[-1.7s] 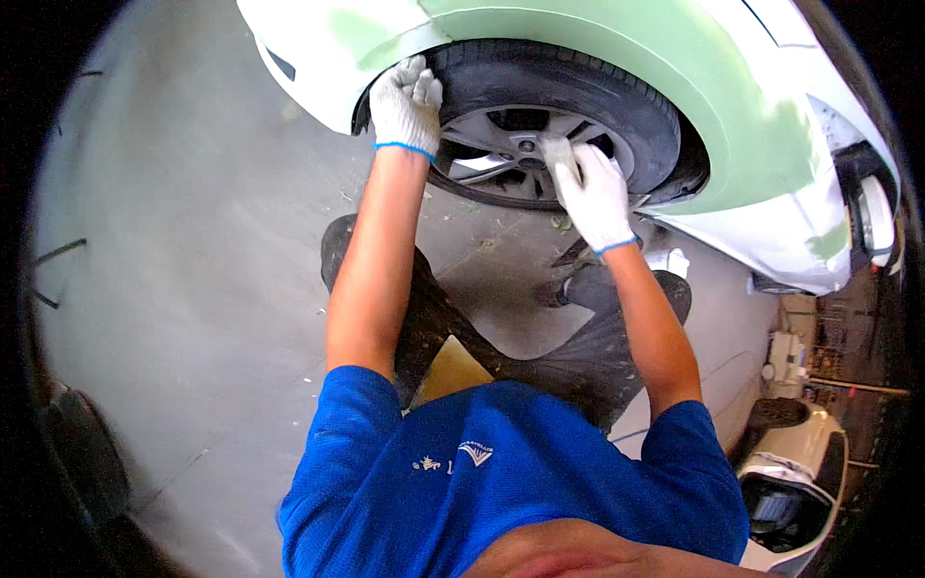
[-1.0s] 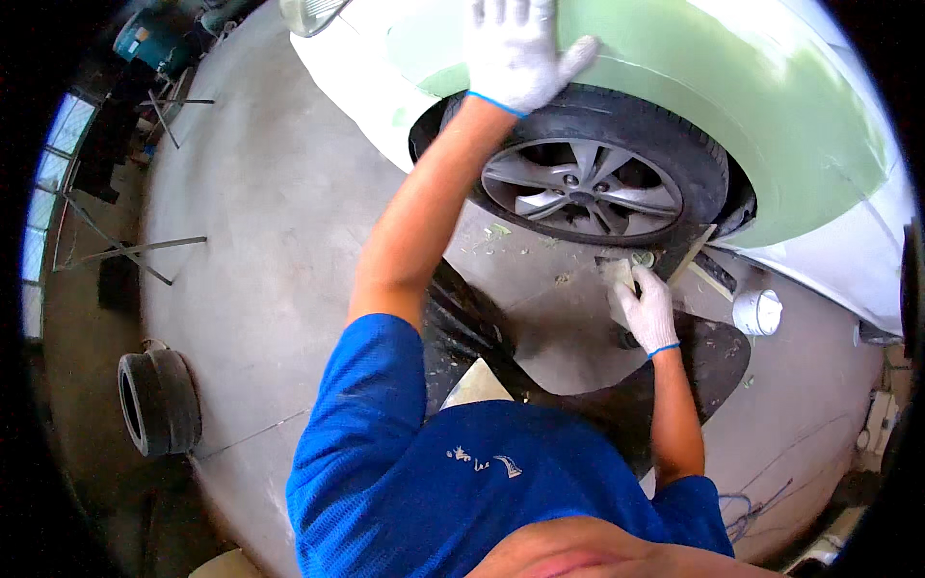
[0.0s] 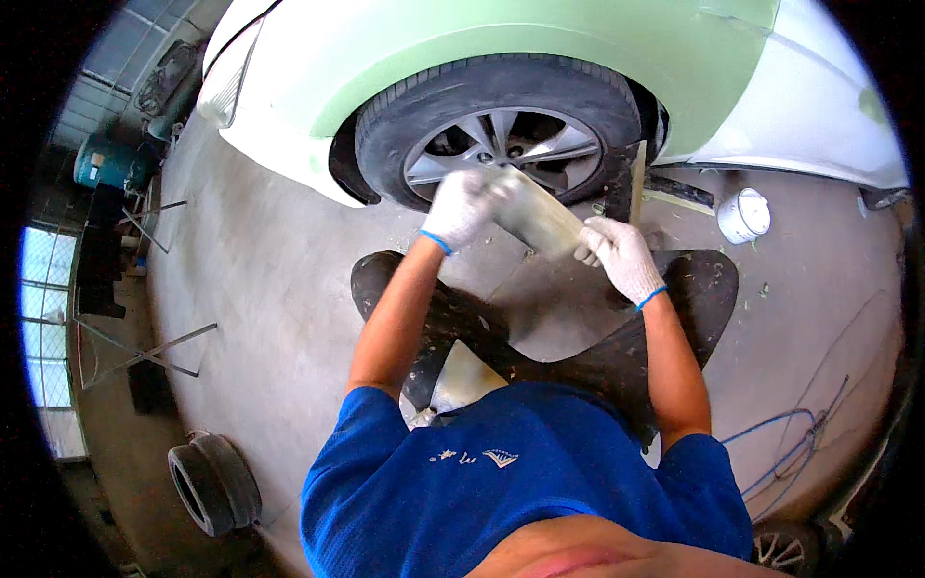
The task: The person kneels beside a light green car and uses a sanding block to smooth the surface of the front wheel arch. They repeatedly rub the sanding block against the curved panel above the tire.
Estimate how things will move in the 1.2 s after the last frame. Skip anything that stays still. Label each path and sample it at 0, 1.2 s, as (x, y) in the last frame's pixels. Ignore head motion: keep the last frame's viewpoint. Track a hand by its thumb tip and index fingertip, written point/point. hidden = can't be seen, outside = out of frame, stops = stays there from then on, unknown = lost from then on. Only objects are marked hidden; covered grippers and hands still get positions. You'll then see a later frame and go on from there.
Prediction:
flat yellowish sanding sheet: (536, 214) (536, 169)
left hand: (506, 186)/(506, 184) (533, 196)/(536, 194)
right hand: (586, 233)/(582, 234) (552, 172)/(557, 144)

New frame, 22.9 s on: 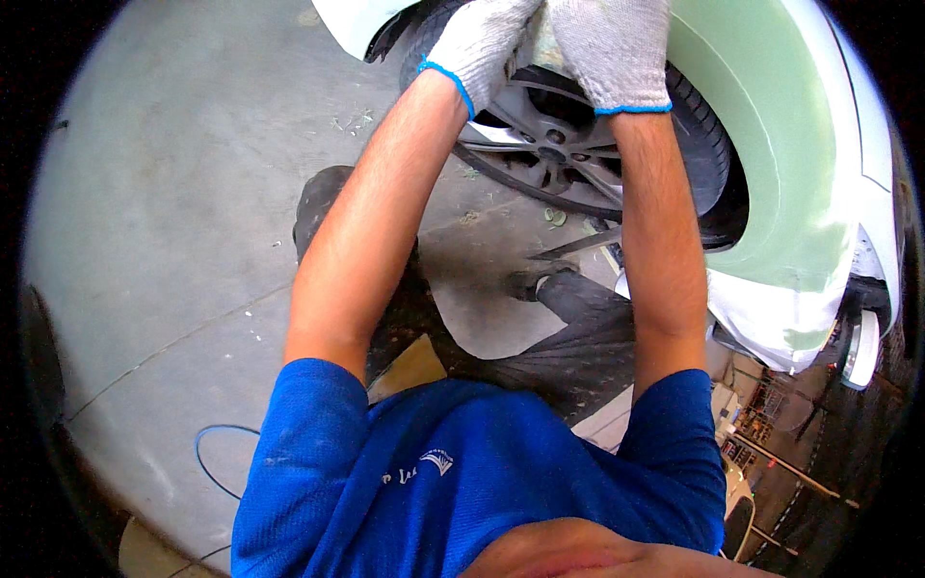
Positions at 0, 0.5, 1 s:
flat yellowish sanding sheet: (543, 40) (521, 35) (622, 71)

